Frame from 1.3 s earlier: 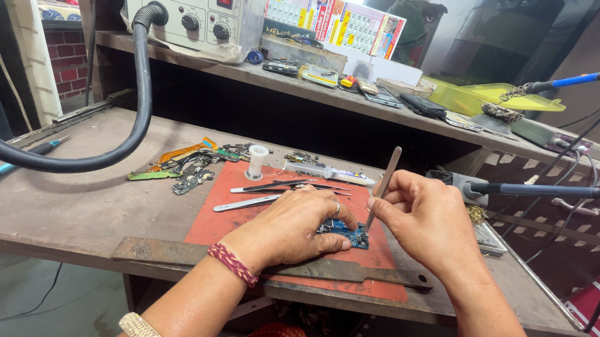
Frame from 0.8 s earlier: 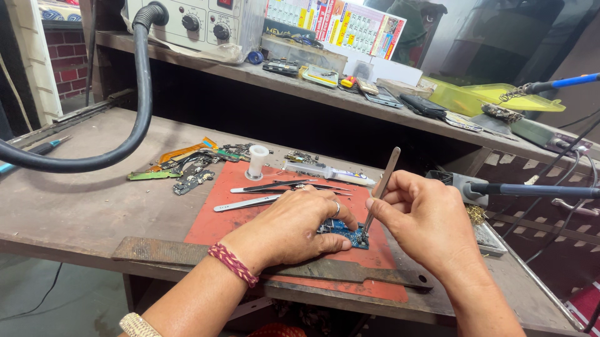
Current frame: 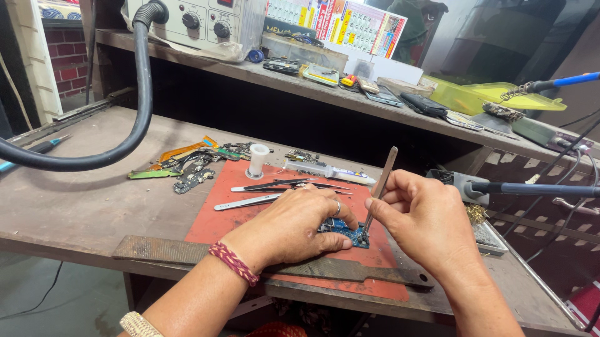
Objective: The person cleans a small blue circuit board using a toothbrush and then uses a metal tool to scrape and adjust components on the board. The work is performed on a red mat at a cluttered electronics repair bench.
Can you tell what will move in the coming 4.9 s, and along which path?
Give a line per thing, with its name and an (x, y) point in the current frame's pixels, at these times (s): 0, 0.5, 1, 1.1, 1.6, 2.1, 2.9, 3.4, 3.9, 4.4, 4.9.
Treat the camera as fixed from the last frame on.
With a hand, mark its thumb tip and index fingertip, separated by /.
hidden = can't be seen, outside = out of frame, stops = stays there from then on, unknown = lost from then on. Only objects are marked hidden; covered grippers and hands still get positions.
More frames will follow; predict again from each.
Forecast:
long steel tweezers: (380, 189) (381, 189) (384, 189) (386, 188) (388, 189) (387, 185) (368, 189) (327, 169) (344, 170) (346, 169) (332, 168)
dark grey-blue soldering iron: (520, 188) (520, 188) (520, 188) (520, 188) (520, 188) (520, 188) (520, 188) (520, 188) (520, 188) (520, 188) (537, 185)
left hand: (348, 250)/(352, 229) (348, 250)/(352, 229) (349, 249)/(355, 232) (348, 250)/(357, 233) (349, 249)/(361, 234) (348, 248)/(355, 224) (321, 179)/(330, 174) (331, 171)/(331, 159) (351, 160)/(349, 163) (352, 157)/(351, 160) (340, 159)/(339, 161)
right hand: (367, 200)/(376, 198) (369, 199)/(378, 197) (372, 199)/(381, 197) (373, 197)/(382, 197) (373, 199)/(382, 198) (375, 194)/(385, 196) (367, 199)/(369, 182) (337, 190)/(333, 171) (423, 190)/(428, 195) (479, 199)/(515, 196) (508, 180)/(510, 177)

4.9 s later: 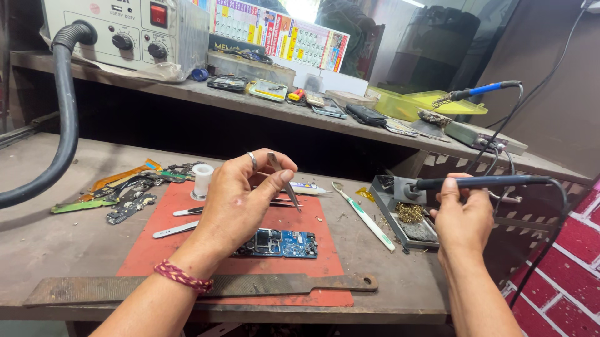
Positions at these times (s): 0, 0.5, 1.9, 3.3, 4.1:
long steel tweezers: (285, 182) (275, 184) (273, 191) (267, 191) (264, 192)
dark grey-blue soldering iron: (465, 183) (480, 193) (464, 204) (454, 202) (454, 211)
left hand: (291, 172)/(292, 175) (282, 174)/(284, 176) (279, 180)/(280, 180) (273, 179)/(274, 180) (269, 180)/(271, 178)
right hand: (448, 179)/(450, 176) (466, 187)/(476, 190) (434, 194)/(442, 201) (427, 209)/(441, 188) (421, 209)/(430, 198)

